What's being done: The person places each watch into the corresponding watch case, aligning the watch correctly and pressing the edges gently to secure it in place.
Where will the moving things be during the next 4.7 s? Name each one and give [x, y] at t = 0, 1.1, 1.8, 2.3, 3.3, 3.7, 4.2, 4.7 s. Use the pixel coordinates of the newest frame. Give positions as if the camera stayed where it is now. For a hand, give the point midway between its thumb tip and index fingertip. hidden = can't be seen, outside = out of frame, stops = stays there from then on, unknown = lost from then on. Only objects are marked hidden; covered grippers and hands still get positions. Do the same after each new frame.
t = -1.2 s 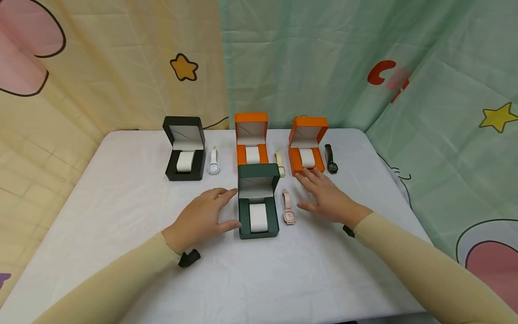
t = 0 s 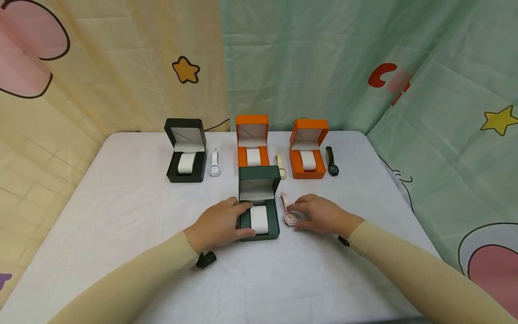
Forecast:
pink wristwatch: [290, 218] [288, 218] [287, 218] [288, 218] [291, 216] [293, 214] [294, 212] [297, 205]
white watch cushion: [259, 220] [259, 220] [259, 218] [259, 217] [259, 216] [259, 215] [259, 213] [259, 207]
left hand: [251, 221] [253, 220] [254, 219] [254, 218] [254, 217] [254, 217] [253, 214] [254, 209]
right hand: [289, 221] [285, 222] [284, 223] [284, 223] [285, 220] [286, 220] [289, 215] [291, 209]

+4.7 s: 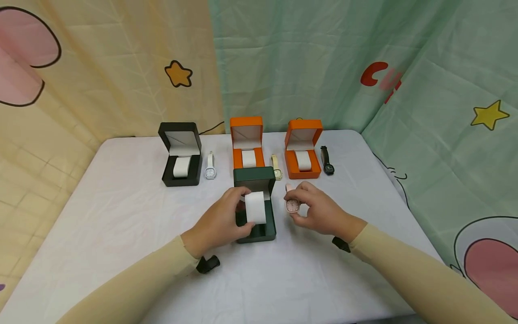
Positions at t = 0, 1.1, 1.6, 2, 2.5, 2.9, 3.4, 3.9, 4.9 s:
pink wristwatch: [292, 205] [281, 189] [276, 183] [274, 181] [272, 178] stops
white watch cushion: [255, 208] [259, 188] [259, 184] [257, 182] stops
left hand: [250, 210] [253, 188] [252, 184] [251, 181] stops
right hand: [287, 209] [275, 192] [269, 186] [267, 181] stops

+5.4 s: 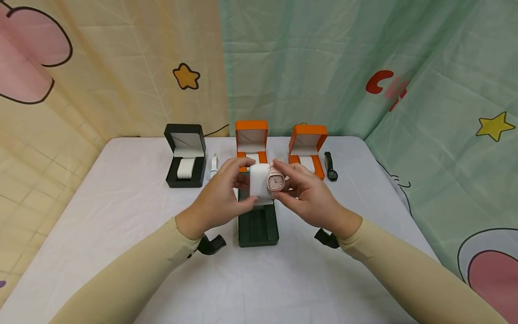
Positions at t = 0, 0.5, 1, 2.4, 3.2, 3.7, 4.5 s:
pink wristwatch: [275, 182] [275, 182] [274, 183] [273, 181] [268, 176] [267, 169] [267, 168]
white watch cushion: [261, 183] [261, 183] [260, 184] [260, 183] [260, 178] [260, 171] [261, 171]
right hand: [272, 180] [272, 179] [271, 181] [270, 180] [268, 176] [267, 170] [265, 170]

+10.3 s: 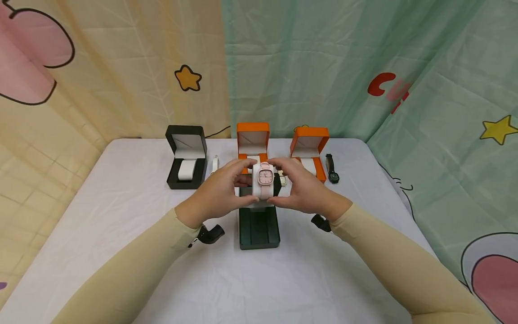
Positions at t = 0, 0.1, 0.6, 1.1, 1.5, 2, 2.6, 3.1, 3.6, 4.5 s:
pink wristwatch: [265, 177] [265, 180] [264, 197] [261, 215] [262, 218] [262, 217] [260, 219] [260, 215] [260, 210] [259, 207]
white watch cushion: [263, 181] [263, 184] [262, 202] [260, 220] [259, 222] [259, 223] [258, 224] [259, 221] [258, 216] [258, 213]
green watch box: [259, 211] [259, 211] [259, 211] [259, 211] [259, 211] [259, 211] [259, 211] [259, 207] [257, 202] [258, 200]
left hand: [255, 181] [256, 184] [255, 203] [253, 223] [253, 226] [254, 226] [253, 227] [253, 222] [253, 216] [253, 214]
right hand: [266, 182] [266, 185] [265, 205] [262, 222] [262, 224] [263, 225] [262, 226] [262, 221] [262, 215] [260, 213]

